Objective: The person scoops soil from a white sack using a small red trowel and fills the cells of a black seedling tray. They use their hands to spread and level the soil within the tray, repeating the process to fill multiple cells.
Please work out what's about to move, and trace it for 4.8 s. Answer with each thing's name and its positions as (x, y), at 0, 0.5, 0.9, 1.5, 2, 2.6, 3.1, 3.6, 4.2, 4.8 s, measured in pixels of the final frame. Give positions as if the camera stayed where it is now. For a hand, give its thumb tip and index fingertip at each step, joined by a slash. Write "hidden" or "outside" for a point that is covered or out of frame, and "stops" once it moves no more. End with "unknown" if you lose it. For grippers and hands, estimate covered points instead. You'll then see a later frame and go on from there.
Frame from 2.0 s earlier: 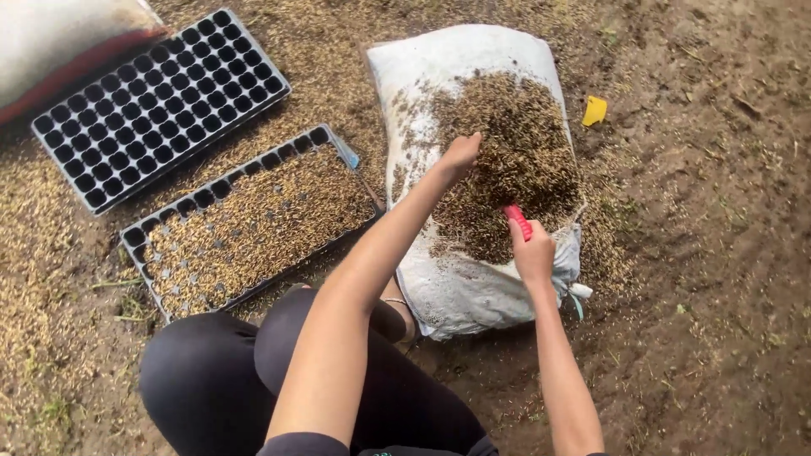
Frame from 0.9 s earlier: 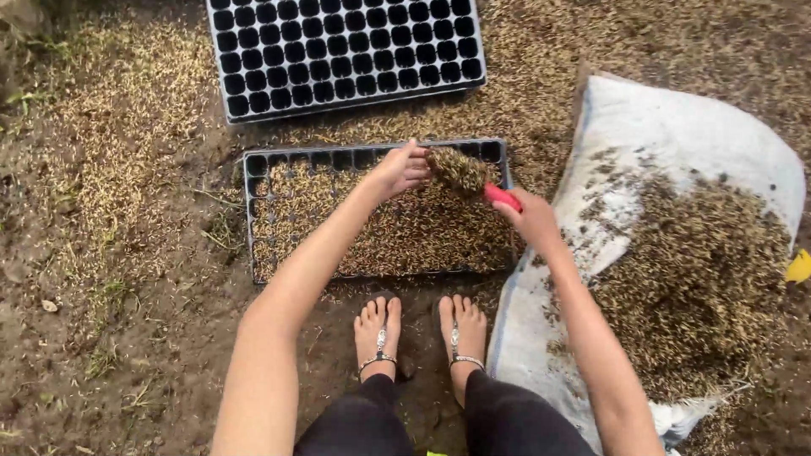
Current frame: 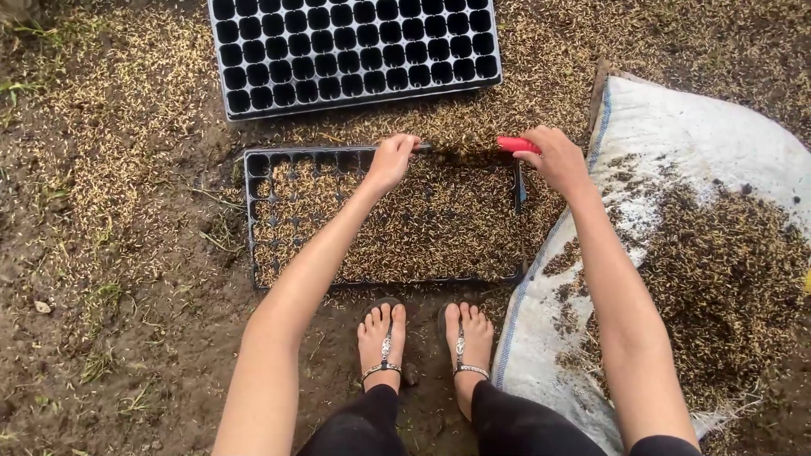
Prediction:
small trowel with red handle and black blade: (487, 143) (513, 145) (506, 146) (508, 146) (502, 147) (454, 150) (393, 152) (513, 166) (520, 199) (450, 204)
left hand: (413, 139)/(422, 141) (431, 153)/(439, 151) (433, 156)/(432, 144) (422, 158)/(424, 146) (416, 161)/(421, 152) (354, 174)/(363, 165) (339, 173)/(335, 152) (379, 185)/(376, 158) (458, 201)/(476, 153) (385, 185)/(400, 177)
right hand: (513, 152)/(519, 142) (538, 158)/(547, 145) (533, 159)/(540, 144) (535, 160)/(542, 145) (529, 162)/(535, 148) (482, 163)/(488, 149) (420, 164)/(427, 149) (525, 194)/(534, 187) (532, 218)/(530, 230) (463, 229)/(460, 236)

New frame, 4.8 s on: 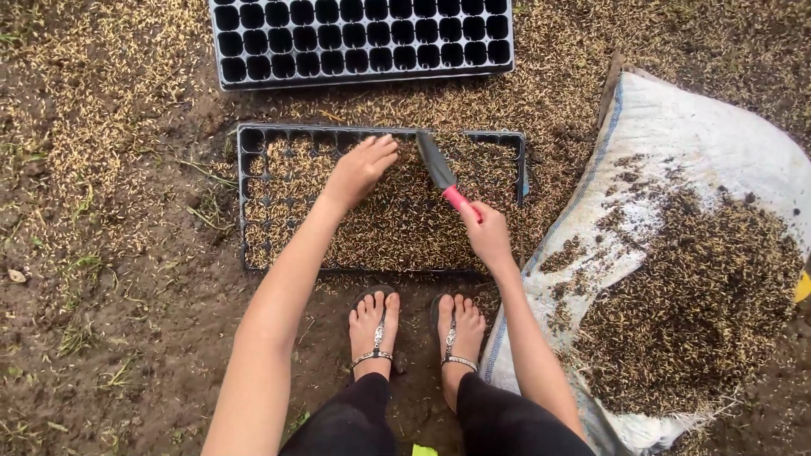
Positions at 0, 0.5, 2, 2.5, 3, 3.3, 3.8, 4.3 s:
small trowel with red handle and black blade: (447, 185) (445, 184) (542, 182) (544, 208) (527, 248) (517, 236) (493, 229) (403, 176)
left hand: (381, 161)/(397, 155) (378, 154)/(384, 140) (507, 167)/(490, 126) (528, 156)/(526, 118) (497, 231)/(489, 190) (496, 212)/(497, 174) (443, 219)/(442, 182) (346, 196)/(326, 167)
right hand: (459, 212)/(456, 219) (455, 210)/(467, 208) (539, 212)/(545, 215) (534, 237)/(538, 241) (521, 280)/(519, 282) (511, 270)/(515, 268) (483, 264)/(499, 252) (397, 213)/(413, 200)

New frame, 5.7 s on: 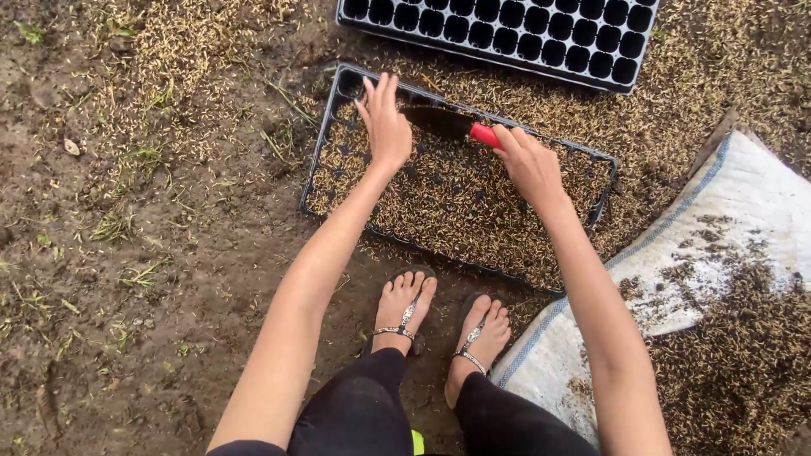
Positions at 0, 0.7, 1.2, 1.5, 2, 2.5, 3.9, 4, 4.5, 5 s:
small trowel with red handle and black blade: (461, 127) (493, 158) (488, 148) (482, 166) (562, 195) (562, 209) (537, 225) (512, 236) (610, 264) (653, 425)
left hand: (395, 119)/(395, 74) (444, 145)/(448, 103) (448, 146)/(446, 103) (440, 144)/(435, 99) (472, 160)/(465, 116) (524, 141)/(524, 132) (449, 177)/(437, 126) (469, 189)/(461, 140) (514, 196)/(534, 167) (786, 335)/(805, 324)
right hand: (496, 148)/(498, 132) (493, 196)/(504, 185) (492, 187)/(506, 174) (489, 203)/(499, 188) (548, 230)/(558, 225) (548, 245)/(554, 239) (529, 264)/(537, 268) (513, 273)/(526, 274) (590, 305)/(599, 306) (639, 450)/outside

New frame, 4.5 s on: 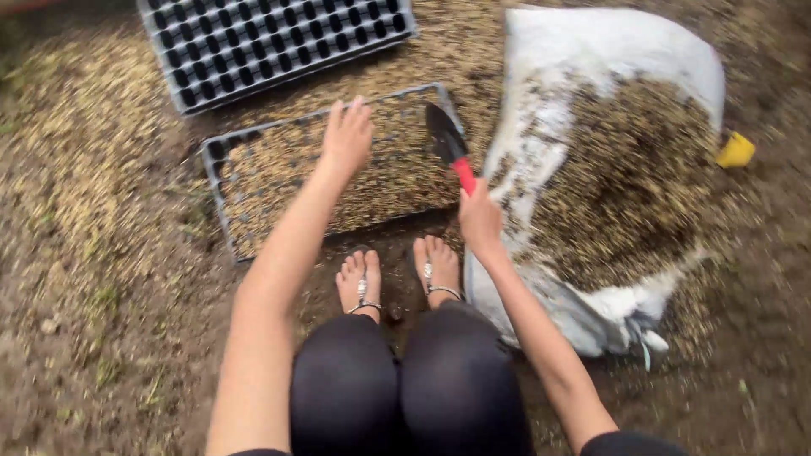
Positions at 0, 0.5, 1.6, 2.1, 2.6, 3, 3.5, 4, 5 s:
small trowel with red handle and black blade: (455, 153) (555, 243) (581, 212) (605, 232) (643, 242) (626, 225) (492, 147) (356, 146) (272, 124)
left hand: (372, 153)/(371, 125) (567, 116)/(579, 101) (561, 212)/(589, 180) (579, 211)/(596, 184) (597, 213)/(595, 172) (584, 188)/(579, 153) (425, 99)/(409, 72) (246, 166)/(229, 144) (204, 134)/(208, 129)
right hand: (463, 191)/(474, 188) (559, 267)/(557, 289) (573, 230)/(577, 239) (596, 252)/(595, 261) (634, 262)/(636, 272) (622, 251)/(628, 264) (497, 173)/(513, 174) (375, 164)/(385, 163) (291, 131)/(301, 123)

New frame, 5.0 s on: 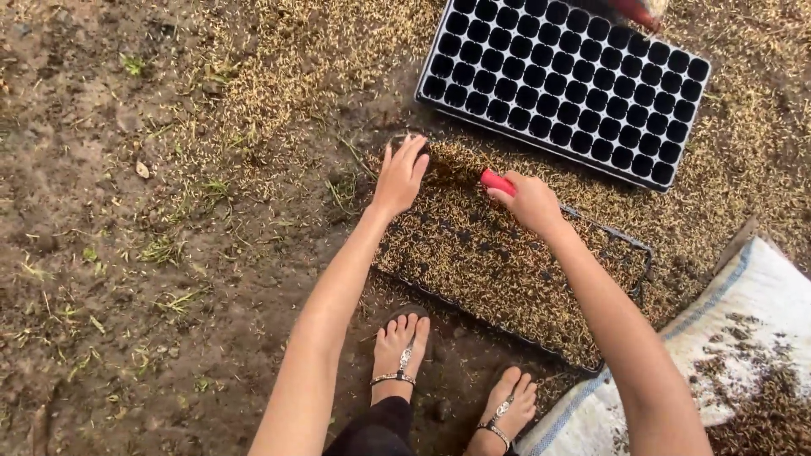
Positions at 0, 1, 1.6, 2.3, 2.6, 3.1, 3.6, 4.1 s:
small trowel with red handle and black blade: (476, 172) (467, 159) (470, 159) (465, 162) (461, 163) (471, 180) (444, 203) (439, 216)
left hand: (431, 152)/(427, 139) (415, 149)/(414, 134) (415, 154)/(412, 137) (405, 165)/(406, 147) (393, 167)/(398, 149) (426, 188)/(413, 161) (436, 192)/(418, 161) (408, 182)/(399, 155)
right hand: (490, 195)/(500, 191) (482, 182)/(495, 174) (484, 179)/(496, 171) (481, 186)/(492, 178) (478, 187)/(489, 180) (474, 205)/(488, 205) (437, 233)/(444, 235) (430, 247)/(439, 250)

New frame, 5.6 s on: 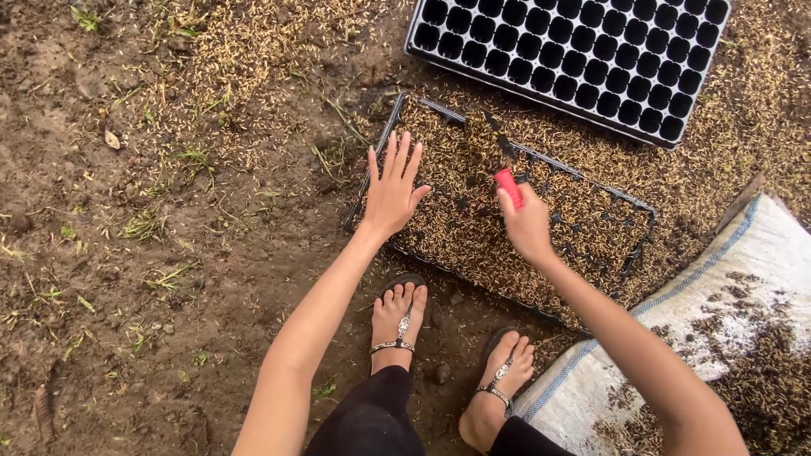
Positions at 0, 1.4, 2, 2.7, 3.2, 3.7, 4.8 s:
small trowel with red handle and black blade: (499, 165) (493, 123) (484, 136) (458, 166) (435, 191) (396, 226) (463, 195)
left hand: (434, 184)/(422, 143) (422, 163)/(404, 126) (390, 177)/(379, 147) (376, 182)/(376, 157) (367, 191)/(372, 167) (343, 198)/(347, 173) (414, 218)/(399, 178)
right hand: (500, 194)/(502, 200) (510, 150)/(518, 140) (497, 168)/(507, 161) (463, 198)/(476, 195) (452, 219)/(460, 213) (400, 253)/(413, 246) (455, 225)/(461, 227)

